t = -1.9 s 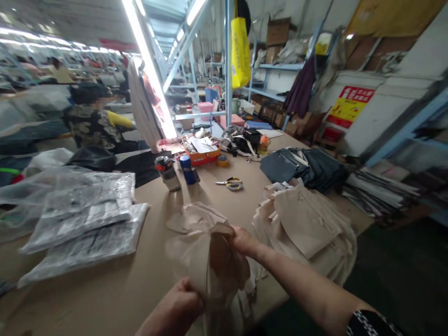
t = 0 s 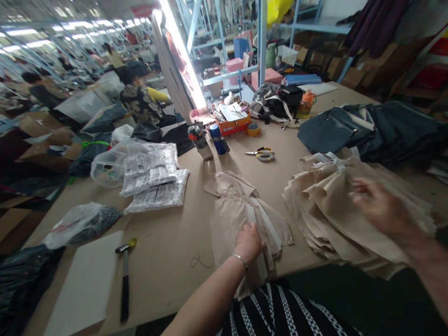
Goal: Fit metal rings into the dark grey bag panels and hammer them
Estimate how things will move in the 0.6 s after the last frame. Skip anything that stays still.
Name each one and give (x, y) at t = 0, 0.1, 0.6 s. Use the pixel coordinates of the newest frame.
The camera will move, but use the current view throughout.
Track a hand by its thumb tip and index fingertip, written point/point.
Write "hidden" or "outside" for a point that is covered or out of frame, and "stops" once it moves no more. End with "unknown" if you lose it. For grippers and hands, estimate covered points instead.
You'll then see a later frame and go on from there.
left hand: (262, 244)/(256, 230) (257, 241)/(254, 229) (252, 231)/(249, 224)
right hand: (332, 207)/(329, 194) (286, 231)/(281, 226) (259, 239)/(256, 235)

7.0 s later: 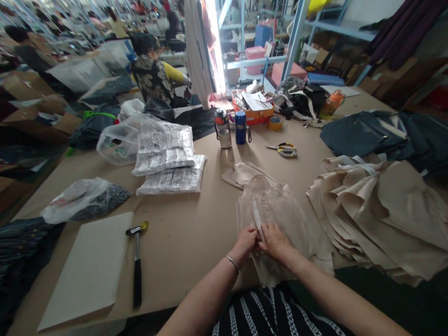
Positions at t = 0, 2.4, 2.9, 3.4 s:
beige fabric bag lining: (283, 229) (374, 205) (406, 205) (406, 205)
beige fabric bag lining: hidden (283, 235) (261, 214) (262, 218)
left hand: (259, 233)/(262, 233) (296, 181)/(293, 182) (281, 253)/(276, 241) (254, 236)/(254, 239)
right hand: (263, 240)/(262, 229) (414, 172)/(401, 171) (317, 220)/(312, 219) (276, 232)/(274, 234)

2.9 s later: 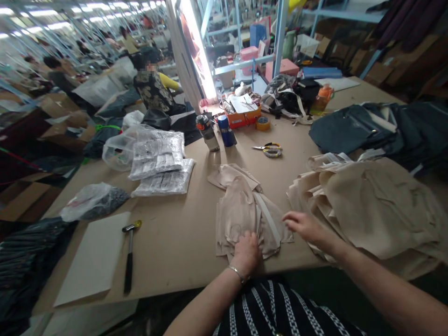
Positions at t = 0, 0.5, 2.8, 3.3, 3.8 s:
beige fabric bag lining: (239, 215) (239, 219) hidden hidden (367, 201)
beige fabric bag lining: hidden hidden (222, 231) (227, 217) (215, 207)
left hand: (259, 252)/(256, 241) (233, 235)/(234, 239) (233, 197)/(234, 194) (224, 235)/(220, 230) (217, 203)/(218, 201)
right hand: (289, 221)/(287, 220) (256, 232)/(255, 234) unknown

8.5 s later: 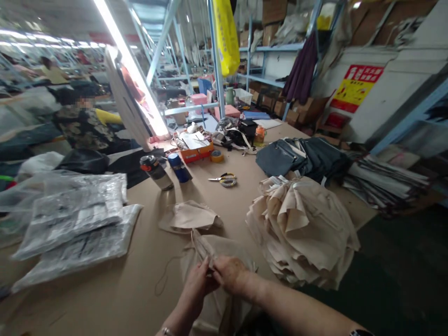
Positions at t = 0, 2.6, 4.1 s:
beige fabric bag lining: (217, 275) (296, 213) (296, 213)
beige fabric bag lining: (190, 218) (191, 222) (195, 252)
left hand: (211, 256)/(215, 266) (215, 226)/(214, 222) unknown
right hand: (214, 276)/(212, 273) (276, 223)/(272, 218) (208, 256)/(201, 256)

